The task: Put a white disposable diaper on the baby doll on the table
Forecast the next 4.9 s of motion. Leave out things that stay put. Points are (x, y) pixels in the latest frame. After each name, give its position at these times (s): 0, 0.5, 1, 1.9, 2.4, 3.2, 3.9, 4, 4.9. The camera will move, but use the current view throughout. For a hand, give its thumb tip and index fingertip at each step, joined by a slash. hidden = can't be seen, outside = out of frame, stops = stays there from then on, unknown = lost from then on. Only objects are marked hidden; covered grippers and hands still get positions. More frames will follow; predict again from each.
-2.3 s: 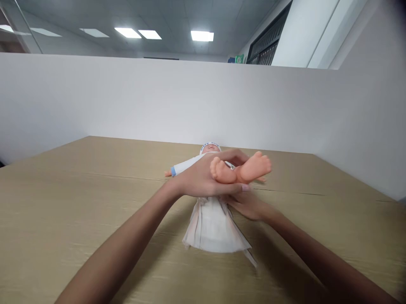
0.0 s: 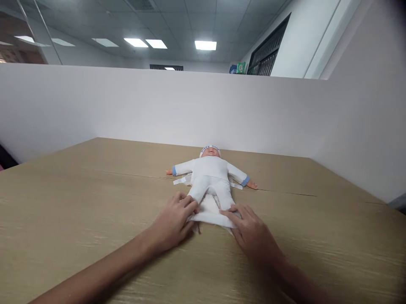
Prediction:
white disposable diaper: (209, 209) (213, 183) (211, 193) (211, 217) stops
left hand: (193, 220)/(197, 219) (206, 164)/(204, 168) (205, 170)/(206, 173) (237, 198)/(231, 191) (236, 205)/(229, 189) (232, 202)/(229, 179) (180, 203)/(173, 204) (178, 204)/(171, 206) (193, 182)/(186, 193)
right hand: (235, 223)/(221, 214) (224, 168)/(222, 173) (221, 176)/(218, 180) (242, 209)/(249, 212) (244, 195)/(254, 208) (230, 215)/(223, 192) (198, 188)/(198, 182) (193, 189)/(193, 179) (195, 193)/(204, 195)

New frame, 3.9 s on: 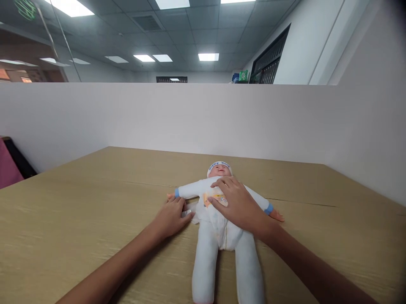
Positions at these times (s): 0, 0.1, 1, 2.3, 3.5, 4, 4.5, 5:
white disposable diaper: (221, 225) (224, 225) (222, 228) (224, 221) stops
left hand: (192, 213)/(185, 213) (190, 214)/(183, 215) (207, 191)/(200, 202) (204, 199)/(202, 195) (225, 241)/(212, 241) (221, 237)/(216, 239) (219, 232)/(208, 221) (222, 229)/(217, 233)
right hand: (212, 197)/(212, 191) (206, 198)/(206, 188) (208, 202)/(218, 205) (236, 198)/(234, 193) (233, 242)/(240, 252) (236, 251)/(231, 243) (238, 236)/(243, 231) (236, 234)/(241, 246)

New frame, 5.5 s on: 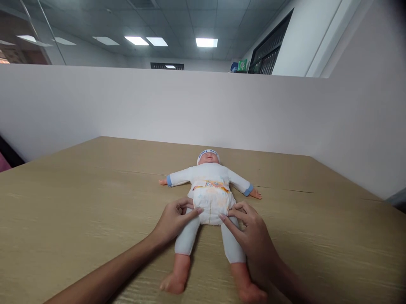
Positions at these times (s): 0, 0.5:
left hand: (203, 209)/(199, 211) (187, 189)/(185, 179)
right hand: (221, 216)/(223, 220) (240, 197)/(241, 187)

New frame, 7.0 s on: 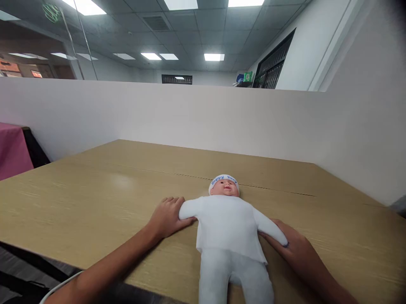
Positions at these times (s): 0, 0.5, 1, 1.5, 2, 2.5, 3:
baby doll in white outfit: (230, 246) (223, 199) (225, 185) (222, 183) stops
left hand: (196, 218)/(184, 211) (199, 181)/(188, 173) (192, 174)/(188, 168) (188, 174)/(185, 168) (185, 170)/(183, 170) (183, 168)/(182, 171) (181, 167)/(180, 171)
right hand: (265, 232)/(263, 225) (248, 191)/(250, 187) (251, 183)/(252, 176) (255, 188)/(262, 179) (259, 182)/(260, 182) stops

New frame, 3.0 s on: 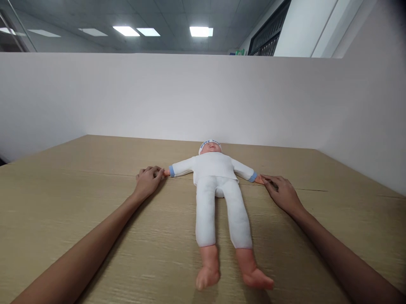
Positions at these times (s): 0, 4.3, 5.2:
right hand: (265, 181)/(261, 177) outside outside/(199, 293)

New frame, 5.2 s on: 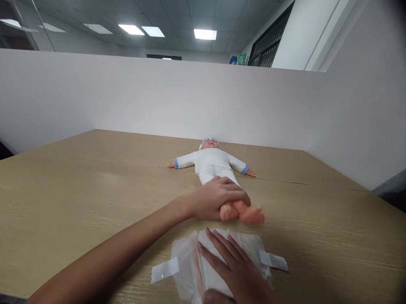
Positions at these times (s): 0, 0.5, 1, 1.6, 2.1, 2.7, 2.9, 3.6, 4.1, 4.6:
baby doll in white outfit: (216, 172) (214, 155) (212, 152) (214, 164) stops
white disposable diaper: (213, 266) (213, 221) (213, 214) (214, 206) (214, 206) (214, 206) (213, 205) (211, 174) (210, 183) (209, 189)
left hand: (235, 213)/(246, 208) (235, 155)/(235, 149) (236, 160)/(235, 150) (217, 202)/(225, 184) (181, 214)/(204, 204) (203, 230)/(203, 209) (196, 216)/(200, 213) (204, 155)/(203, 158) (196, 151)/(193, 155) (233, 178)/(227, 171)
right hand: (204, 296)/(198, 246) (200, 188)/(197, 179) unknown

